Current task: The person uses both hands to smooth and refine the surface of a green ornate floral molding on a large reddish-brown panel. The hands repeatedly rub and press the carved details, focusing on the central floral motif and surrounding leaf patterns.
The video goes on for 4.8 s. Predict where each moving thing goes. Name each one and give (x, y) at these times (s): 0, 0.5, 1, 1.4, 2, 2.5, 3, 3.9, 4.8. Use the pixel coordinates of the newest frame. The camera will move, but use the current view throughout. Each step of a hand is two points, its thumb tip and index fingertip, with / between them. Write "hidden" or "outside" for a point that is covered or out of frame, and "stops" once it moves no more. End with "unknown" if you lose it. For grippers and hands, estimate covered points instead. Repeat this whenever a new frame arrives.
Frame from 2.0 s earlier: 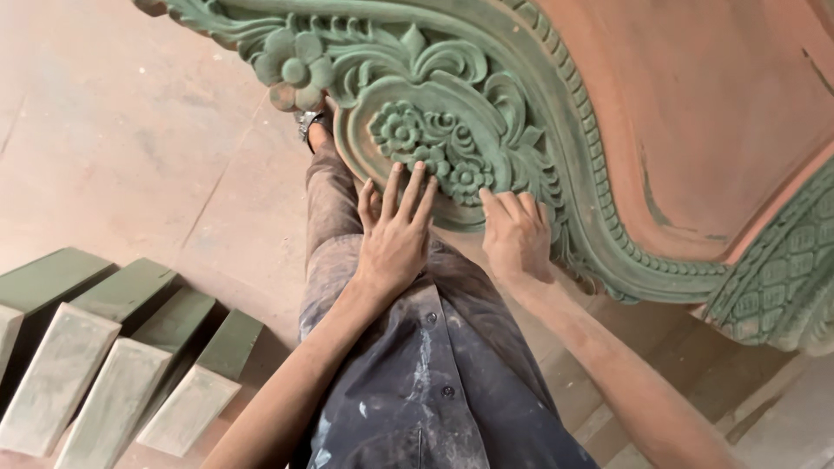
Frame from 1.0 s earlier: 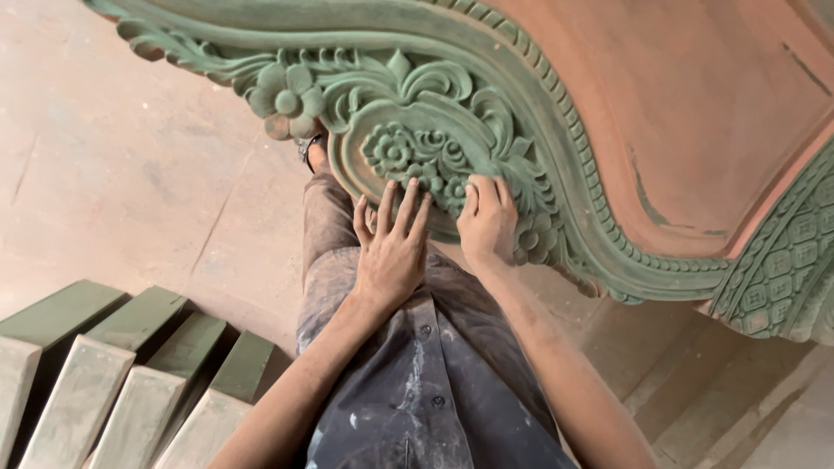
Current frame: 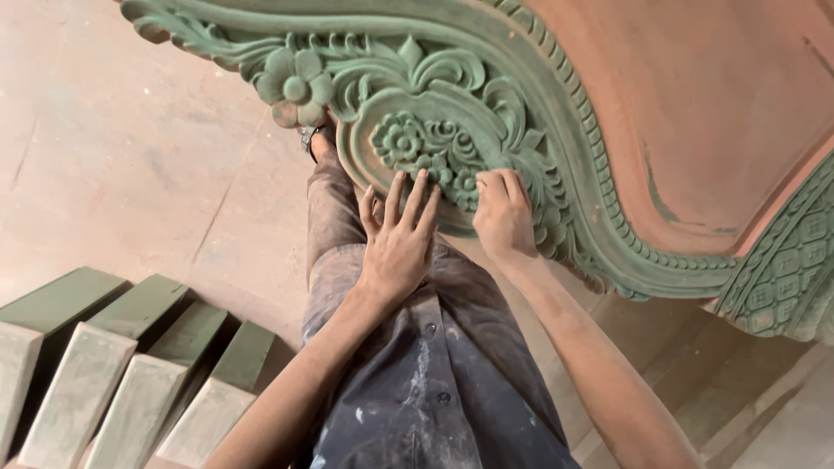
small piece of sandpaper: hidden hidden hidden hidden hidden (472, 207) (464, 230) hidden (438, 206)
left hand: (429, 228)/(435, 186) (429, 230)/(432, 186) (428, 224)/(429, 183) (426, 223)/(429, 181) (426, 223)/(425, 181) (446, 230)/(442, 202) (463, 230)/(462, 214) (418, 208)/(413, 194) (429, 207)/(428, 205)
right hand: (480, 182)/(476, 176) (467, 178)/(465, 173) (477, 180)/(471, 173) (470, 186)/(468, 181) (460, 181)/(457, 179) (469, 210)/(477, 204) (465, 244)/(463, 227) (480, 186)/(477, 172) (441, 211)/(437, 210)

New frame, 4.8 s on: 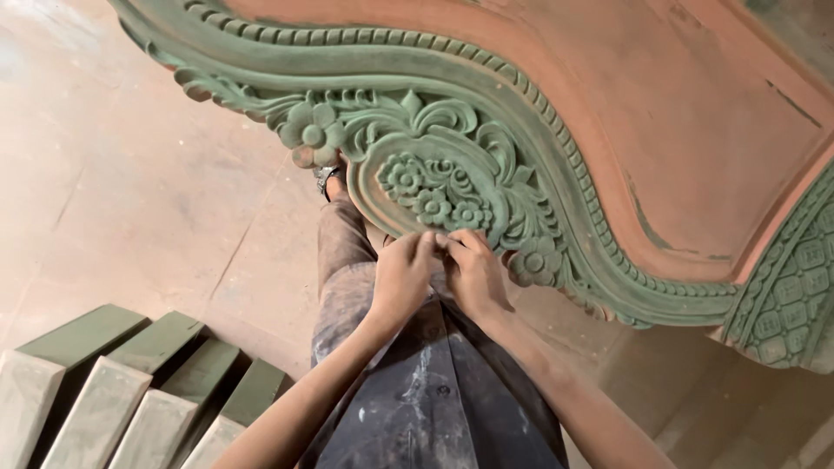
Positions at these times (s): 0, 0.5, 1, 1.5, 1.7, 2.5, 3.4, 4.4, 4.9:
small piece of sandpaper: (439, 238) (448, 241) (430, 193) (420, 194) (429, 190) (435, 187) (431, 182) (424, 219) hidden
left hand: (430, 238)/(431, 238) (438, 237)/(444, 236) (417, 227)/(422, 222) (398, 227)/(403, 224) (398, 228)/(401, 225) (403, 225)/(405, 223) (410, 222)/(411, 222) (421, 218)/(420, 205) (394, 193)/(414, 179)
right hand: (443, 243)/(439, 242) (453, 249)/(457, 241) (445, 193)/(433, 186) (442, 198)/(426, 190) (440, 191)/(430, 185) (438, 184)/(433, 182) (436, 184)/(427, 177) (432, 245)/(445, 207) (471, 216)/(480, 198)

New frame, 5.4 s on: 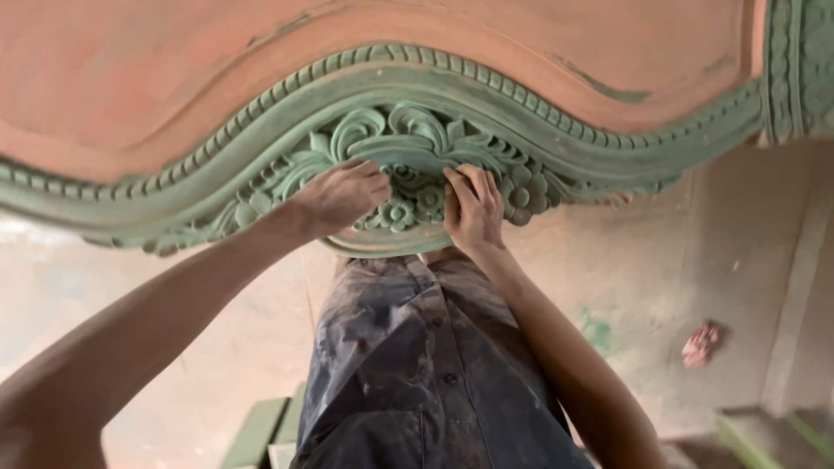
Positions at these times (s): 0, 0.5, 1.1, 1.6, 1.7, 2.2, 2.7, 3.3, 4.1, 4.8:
left hand: (366, 205)/(384, 200) (370, 200)/(392, 193) (375, 194)/(388, 189) (383, 196)/(392, 189) (386, 194)/(393, 187) (392, 193)/(404, 182) (401, 178)/(423, 164) (375, 199)/(399, 189) (347, 171)/(349, 167) (385, 195)/(400, 194)
right hand: (448, 183)/(446, 168) (445, 183)/(443, 169) (441, 166)/(442, 160) (442, 166)/(444, 158) (447, 165)/(449, 154) (447, 164)/(448, 153) (442, 171)/(448, 155) (453, 161)/(453, 154) (458, 162)/(459, 154) (459, 162)/(461, 153)

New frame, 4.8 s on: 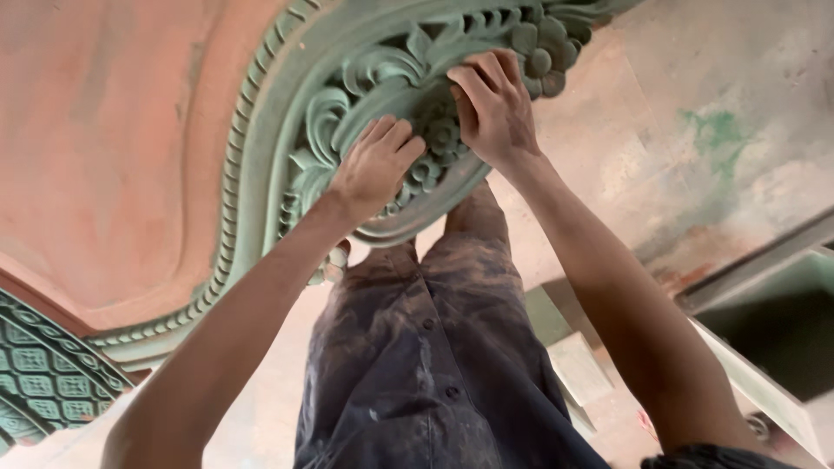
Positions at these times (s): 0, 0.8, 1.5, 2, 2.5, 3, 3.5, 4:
small piece of sandpaper: hidden hidden (454, 89) (369, 148) (415, 162) (421, 181) (393, 112) (398, 106)
left hand: (402, 160)/(416, 151) (411, 122)/(408, 125) (416, 100)/(436, 101) (369, 137)/(371, 145) (424, 173)/(429, 145) (424, 182)/(427, 172) (392, 168)/(342, 135) (406, 177)/(348, 137)
right hand: (458, 82)/(452, 71) (474, 63)/(472, 32) (471, 59)/(476, 32) (474, 57)/(476, 35) (415, 174)/(411, 152) (433, 187)/(414, 172) (401, 107)/(390, 108) (411, 102)/(400, 106)

